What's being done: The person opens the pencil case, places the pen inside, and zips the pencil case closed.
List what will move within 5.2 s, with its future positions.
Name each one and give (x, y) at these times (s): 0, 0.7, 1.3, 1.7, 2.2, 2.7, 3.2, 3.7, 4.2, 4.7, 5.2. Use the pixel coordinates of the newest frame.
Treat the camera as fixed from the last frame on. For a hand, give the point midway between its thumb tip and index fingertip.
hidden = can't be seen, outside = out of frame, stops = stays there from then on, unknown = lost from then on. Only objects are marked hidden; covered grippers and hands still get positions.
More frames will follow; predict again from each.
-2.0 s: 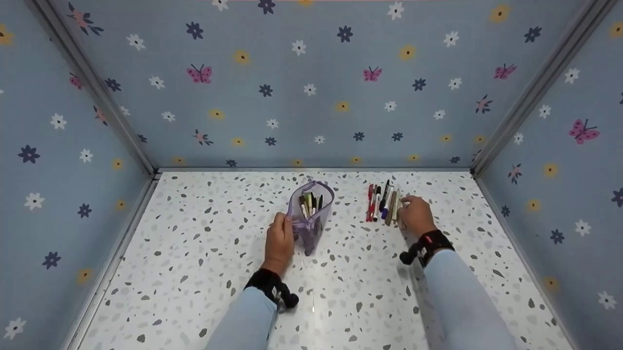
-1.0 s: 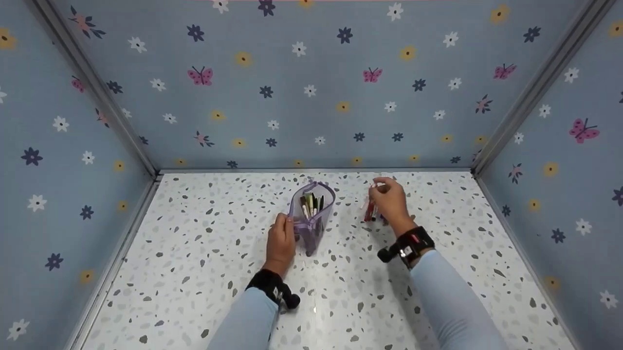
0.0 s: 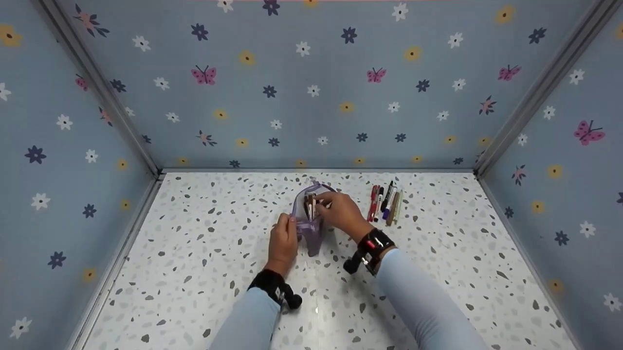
pale green pen: (399, 205) (399, 205) (399, 205) (399, 201) (399, 206) (398, 206) (341, 197) (314, 205) hidden hidden hidden
right hand: (309, 198) (381, 193) (388, 200) (389, 204) (392, 204) (394, 192) (339, 183) (308, 201) (342, 191) (383, 195) (385, 200)

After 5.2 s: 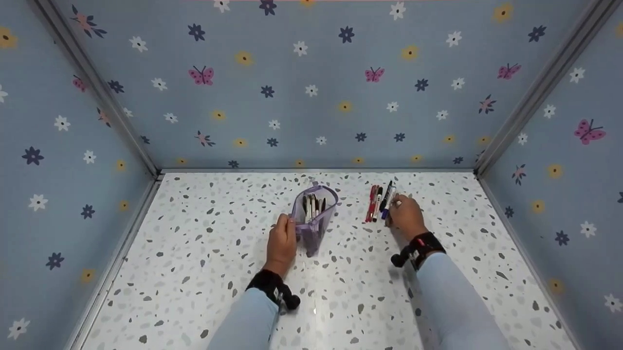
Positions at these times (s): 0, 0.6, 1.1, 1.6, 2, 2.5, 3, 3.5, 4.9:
brown pen: (390, 213) (392, 216) (395, 212) (344, 196) (325, 200) (314, 208) hidden hidden hidden
right hand: (384, 200) (386, 204) (392, 195) (345, 180) (321, 188) (309, 199) (363, 189) (379, 199) (383, 199)

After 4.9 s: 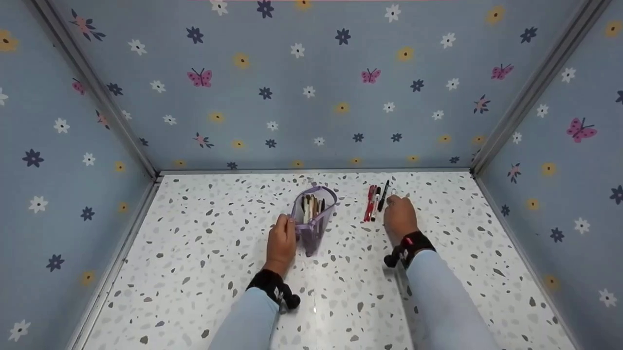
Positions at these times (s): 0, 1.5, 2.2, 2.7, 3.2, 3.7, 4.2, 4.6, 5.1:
white marker with blue cap: (390, 197) (314, 204) (310, 211) hidden hidden hidden hidden hidden hidden
black pen: (384, 195) (384, 195) (384, 195) (384, 195) (382, 194) (383, 196) (389, 204) (384, 208) (342, 194)
right hand: (381, 198) (306, 200) (316, 196) (365, 190) (373, 198) (376, 203) (379, 207) (376, 193) (339, 180)

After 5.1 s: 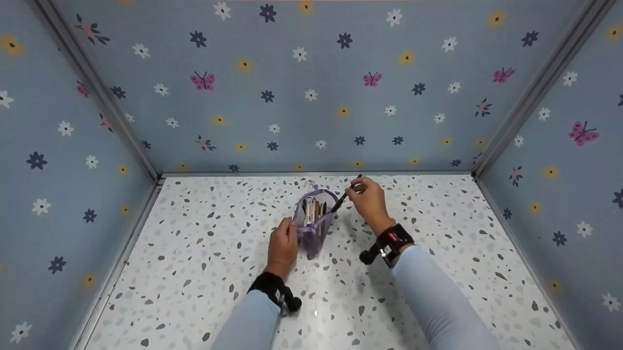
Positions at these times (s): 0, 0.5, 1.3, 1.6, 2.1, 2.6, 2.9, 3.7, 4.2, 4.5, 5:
black pen: (344, 197) (321, 204) hidden hidden hidden hidden hidden hidden hidden hidden hidden
white marker with black cap: (377, 205) (377, 205) (377, 205) (377, 206) (377, 206) (379, 210) (382, 209) (334, 199) (313, 210) (311, 210) hidden
right hand: (341, 183) (315, 195) (340, 194) (363, 195) (371, 202) (369, 205) (373, 203) (328, 188) (308, 207) (313, 201) (325, 196)

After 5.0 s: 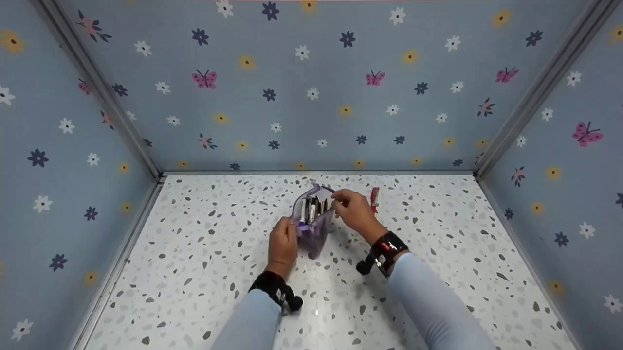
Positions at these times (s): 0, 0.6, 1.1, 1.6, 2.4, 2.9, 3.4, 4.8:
crimson pen: (375, 204) (374, 207) (379, 209) (382, 210) (336, 199) (314, 212) (308, 213) hidden
right hand: (326, 195) (365, 197) (370, 205) (376, 207) (336, 179) (311, 197) (343, 193) (368, 207)

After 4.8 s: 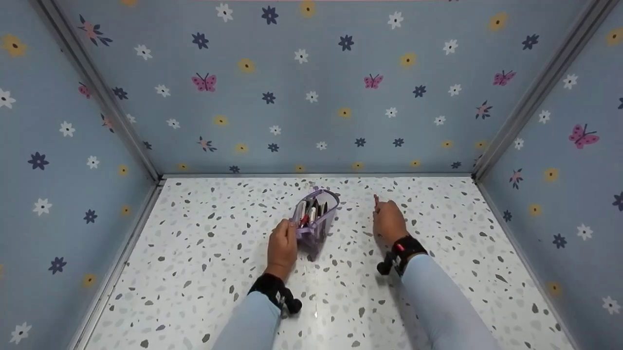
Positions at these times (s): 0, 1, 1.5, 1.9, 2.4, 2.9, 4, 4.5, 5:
purple translucent pencil case: (314, 222) (314, 222) (311, 224) (312, 223) (312, 224) (314, 218) (317, 213) (332, 217) (339, 216)
slim red pen: (377, 204) (330, 199) (312, 212) hidden hidden hidden hidden hidden hidden
left hand: (286, 224) (286, 224) (287, 223) (287, 225) (289, 224) (314, 232) (311, 233) (304, 234) (303, 234)
right hand: (367, 209) (323, 191) (307, 207) (308, 219) (308, 217) (314, 212) (319, 200) (339, 186) (360, 176)

